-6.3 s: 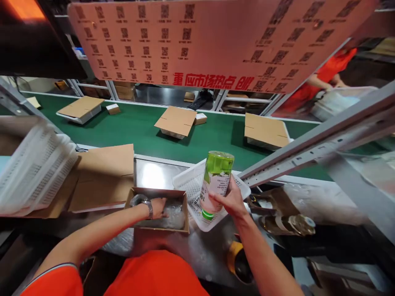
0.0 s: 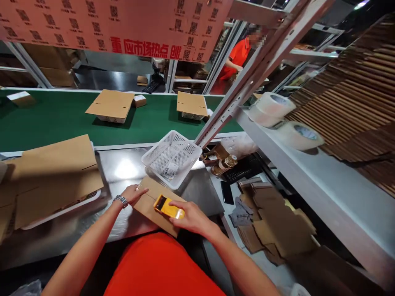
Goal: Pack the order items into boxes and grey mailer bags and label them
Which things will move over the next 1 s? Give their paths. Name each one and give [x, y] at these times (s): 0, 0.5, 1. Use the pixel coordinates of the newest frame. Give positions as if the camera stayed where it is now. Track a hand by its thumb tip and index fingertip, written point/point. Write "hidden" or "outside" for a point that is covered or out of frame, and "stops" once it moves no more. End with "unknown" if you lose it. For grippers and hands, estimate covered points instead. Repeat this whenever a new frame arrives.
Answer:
small brown cardboard box: hidden [165, 207] [155, 197]
yellow tape dispenser: [169, 208] [189, 214] [183, 188]
right hand: [177, 222]/[171, 207] [186, 216]/[185, 212] [174, 167]/[176, 166]

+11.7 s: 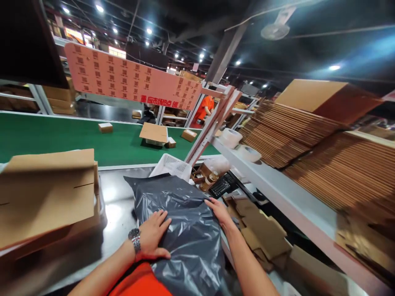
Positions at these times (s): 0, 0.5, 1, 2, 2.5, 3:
grey plastic mailer bag: [179, 230] [181, 197] [187, 171] [149, 174] [170, 163] [174, 163]
left hand: [170, 260]/[171, 218] [162, 222]/[165, 222] [150, 164]/[147, 170] [142, 148]/[134, 134] unknown

